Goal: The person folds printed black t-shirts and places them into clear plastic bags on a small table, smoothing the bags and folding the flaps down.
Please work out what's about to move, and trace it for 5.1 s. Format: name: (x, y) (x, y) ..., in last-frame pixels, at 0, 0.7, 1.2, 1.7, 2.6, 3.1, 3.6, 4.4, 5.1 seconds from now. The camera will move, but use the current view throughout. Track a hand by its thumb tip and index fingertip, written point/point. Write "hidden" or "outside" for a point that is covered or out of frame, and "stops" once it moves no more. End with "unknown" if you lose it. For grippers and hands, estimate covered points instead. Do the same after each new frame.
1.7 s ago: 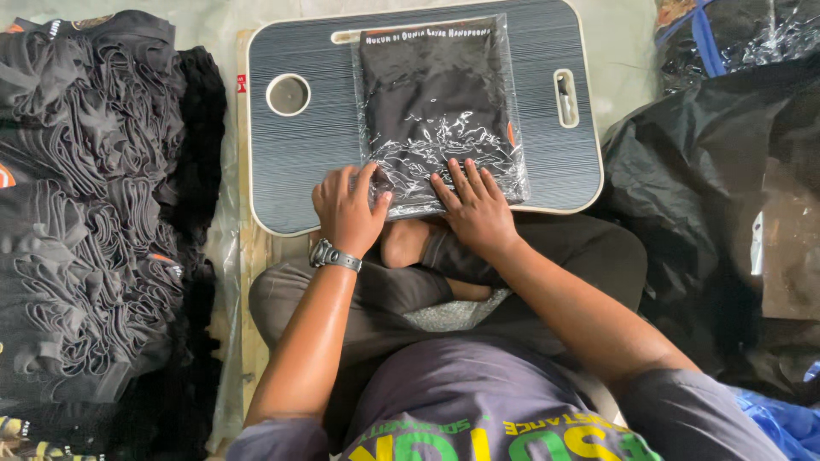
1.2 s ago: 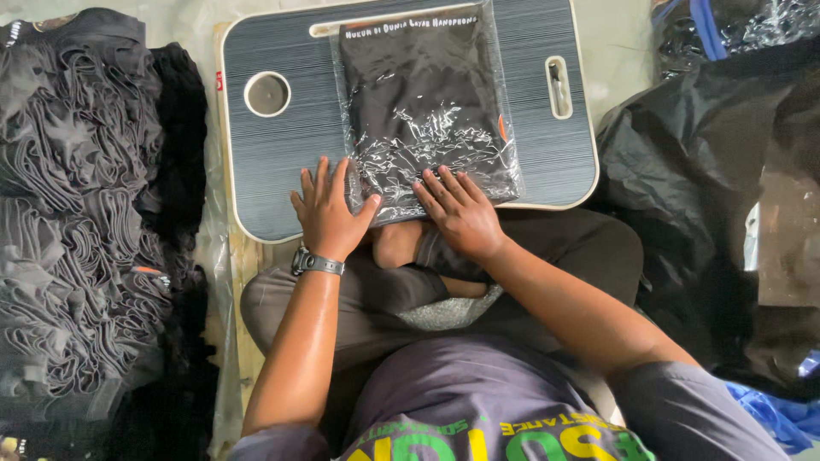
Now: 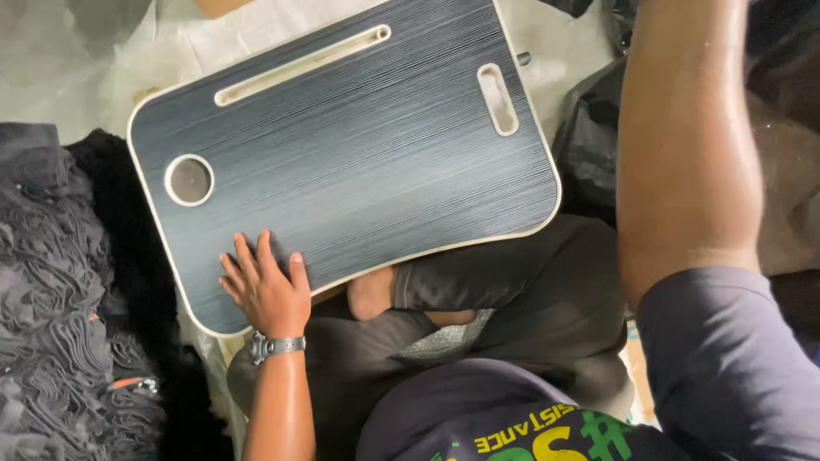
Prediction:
black printed t-shirt in clear bag: (469, 108) (585, 48) (574, 36) stops
gray lap table: (343, 156) (343, 156) (343, 156) (359, 149) (345, 164) stops
clear plastic bag: hidden hidden hidden hidden hidden hidden (768, 134) (329, 215) (278, 227)
left hand: (296, 264)/(264, 241) (298, 266)/(267, 243) (187, 320)/(172, 303) (221, 363)/(219, 345) (313, 313)/(304, 314) (303, 310)/(293, 308) (346, 318)/(334, 301) (325, 303)/(312, 278) (335, 279)/(301, 249)

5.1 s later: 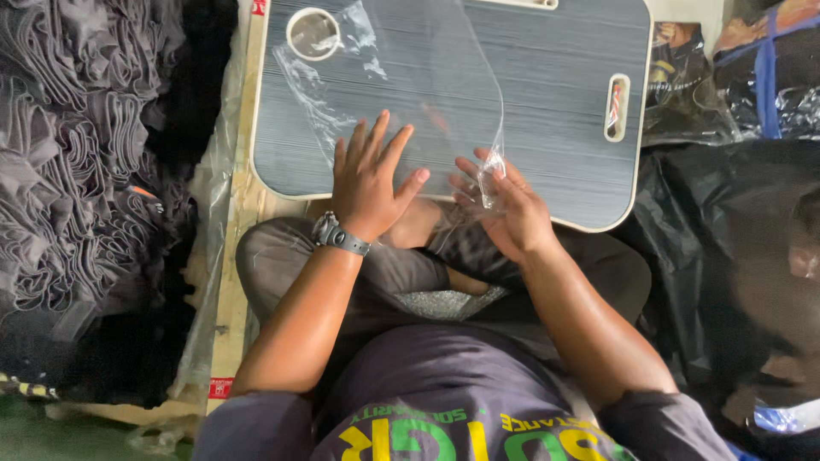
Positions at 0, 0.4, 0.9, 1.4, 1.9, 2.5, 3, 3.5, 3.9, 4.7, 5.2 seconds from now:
clear plastic bag: (397, 102) (423, 119) (422, 113) (431, 109) (434, 109) (399, 105) (408, 79) (414, 80) (421, 68) (458, 79) (467, 90)
left hand: (424, 177)/(406, 135) (421, 169)/(413, 120) (461, 157)/(456, 107) (463, 157)/(463, 109) (469, 130)/(458, 88) (393, 109)/(400, 101) (429, 123)/(422, 87) (424, 118)/(421, 80) (440, 127)/(425, 115) (434, 161)/(444, 109) (428, 148)/(443, 109)
right hand: (497, 183)/(482, 158) (516, 194)/(539, 151) (504, 183)/(505, 179) (505, 210)/(499, 202) (533, 260)/(526, 249) (536, 207)/(531, 193) (435, 170)/(425, 145) (499, 183)/(496, 180) (503, 219)/(508, 201) (532, 200)/(531, 147) (537, 214)/(526, 186)

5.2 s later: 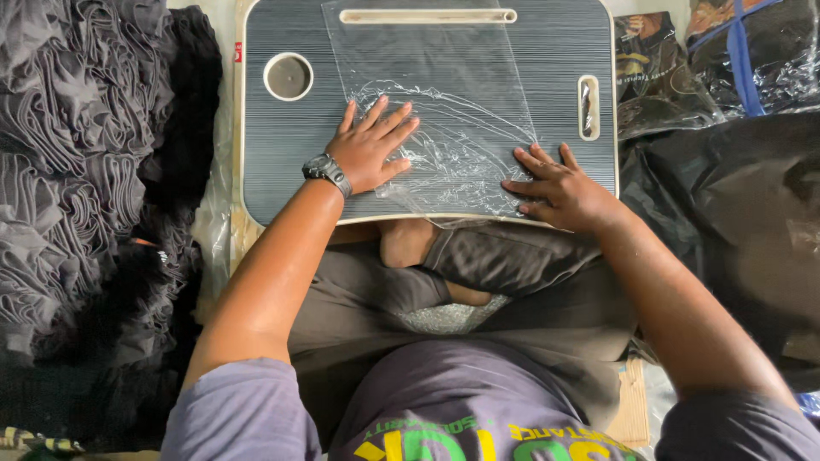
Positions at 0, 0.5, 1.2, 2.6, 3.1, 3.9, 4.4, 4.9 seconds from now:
clear plastic bag: (438, 109) (432, 106) (430, 107) (416, 108) stops
black t-shirt with orange print: hidden hidden hidden outside outside (148, 235) (472, 283) (472, 281)
left hand: (406, 168)/(417, 130) (409, 176)/(415, 131) (407, 173)/(417, 131) outside unknown
right hand: (521, 219)/(507, 193) (439, 197)/(436, 182) (439, 214)/(435, 201) (21, 360)/outside (103, 303)/(38, 315) (178, 276)/(183, 248) (511, 290)/(485, 264) (493, 296)/(484, 258)

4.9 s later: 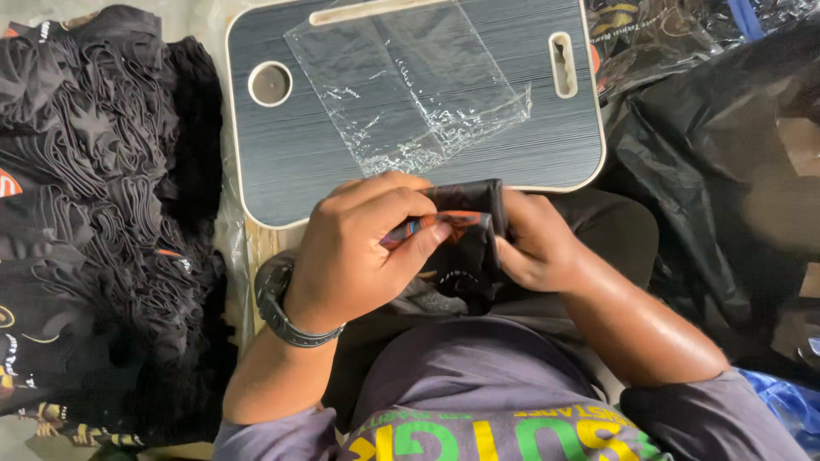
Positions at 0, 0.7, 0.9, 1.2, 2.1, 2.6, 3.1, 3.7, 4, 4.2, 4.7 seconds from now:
clear plastic bag: (404, 83) (404, 83) (404, 83) (404, 83) (410, 95) (406, 93) (407, 93) (417, 91) (422, 81) (483, 87) (485, 97)
black t-shirt with orange print: (455, 230) (435, 235) (442, 231) (453, 249) (587, 125) (505, 210) (500, 208) (425, 141) (418, 105) (482, 64) (439, 97)
left hand: (445, 233)/(432, 231) (417, 247)/(410, 240) (430, 249)/(421, 239) (435, 274)/(425, 259) (401, 160)/(407, 147) (430, 173)/(421, 170) (427, 168)/(433, 139) (326, 167)/(302, 126) (383, 160)/(362, 98) (457, 216)/(423, 121) (421, 217)/(420, 138)
right hand: (480, 244)/(469, 211) (444, 290)/(451, 253) (445, 276)/(457, 229) (437, 282)/(425, 232) (585, 171)/(586, 149) (516, 228)/(511, 219) (504, 230)/(505, 214) (436, 198)/(432, 162) (425, 182)/(421, 156) (459, 119)/(467, 111) (459, 139)/(431, 45)

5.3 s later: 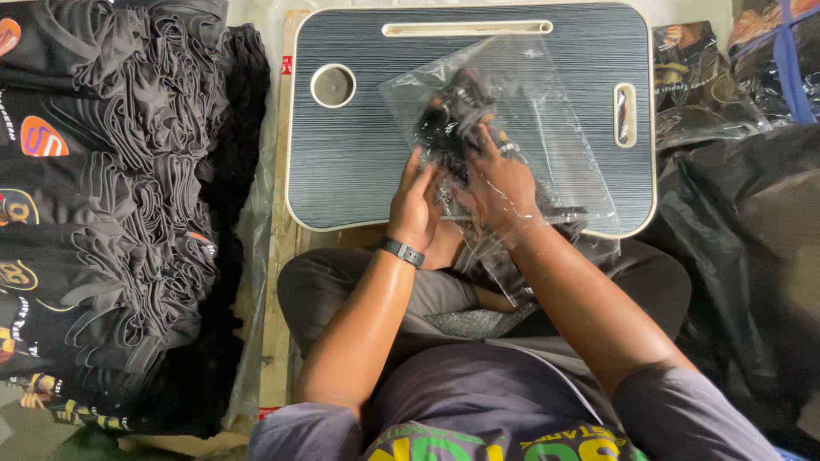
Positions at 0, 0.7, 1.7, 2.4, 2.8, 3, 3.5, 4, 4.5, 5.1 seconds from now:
clear plastic bag: (493, 154) (482, 151) (463, 143) (472, 116) (470, 106) (464, 110) (457, 123) (454, 117) (451, 121) (459, 110)
black t-shirt with orange print: (480, 160) (482, 162) (463, 156) (478, 118) (477, 111) (471, 110) (459, 123) (452, 100) (451, 110) (459, 106)
left hand: (426, 170)/(417, 152) (437, 167)/(441, 165) (417, 138)/(436, 158) (428, 81)/(443, 95) (407, 174)/(386, 159) (441, 241)/(432, 227) (430, 245)/(432, 246) (449, 239)/(461, 241) (441, 279)/(435, 278) (391, 214)/(393, 214)
right hand: (483, 188)/(467, 161) (476, 183)/(466, 159) (482, 183)/(470, 160) (523, 143)/(505, 99) (468, 212)/(472, 161) (441, 229)/(437, 188) (447, 215)/(442, 173) (430, 177)/(439, 134) (497, 259)/(499, 223) (536, 201)/(537, 198)

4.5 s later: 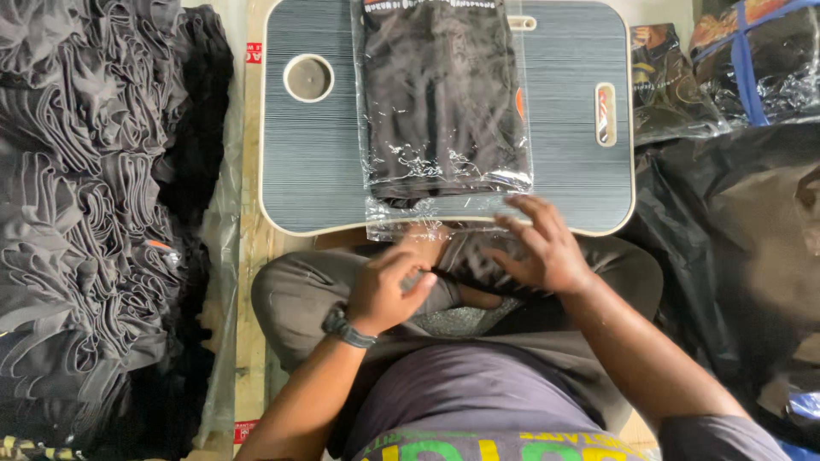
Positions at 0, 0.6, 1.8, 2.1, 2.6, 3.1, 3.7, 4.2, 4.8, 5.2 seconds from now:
clear plastic bag: (442, 113) (449, 100) (459, 163) (537, 145) (677, 95) (665, 99) stops
black t-shirt with orange print: (442, 100) (450, 96) (463, 162) (539, 142) (676, 94) (664, 97) stops
clear plastic bag: hidden hidden hidden hidden hidden hidden hidden (786, 253) (817, 253) outside
left hand: (433, 278)/(427, 277) (376, 210)/(379, 209) (374, 157)/(345, 130) (468, 76)/(433, 21) (520, 204)/(532, 158) (516, 221)/(522, 183) (511, 222)/(520, 181) (512, 222)/(520, 181) (510, 225)/(523, 184) (530, 227)/(544, 193)
right hand: (490, 256)/(492, 220) (524, 195)/(526, 192) (516, 250)/(496, 227) (625, 229)/(611, 195) (686, 119)/(674, 128) (799, 190)/(801, 175) (688, 272)/(715, 264) (810, 288)/(806, 281) outside outside

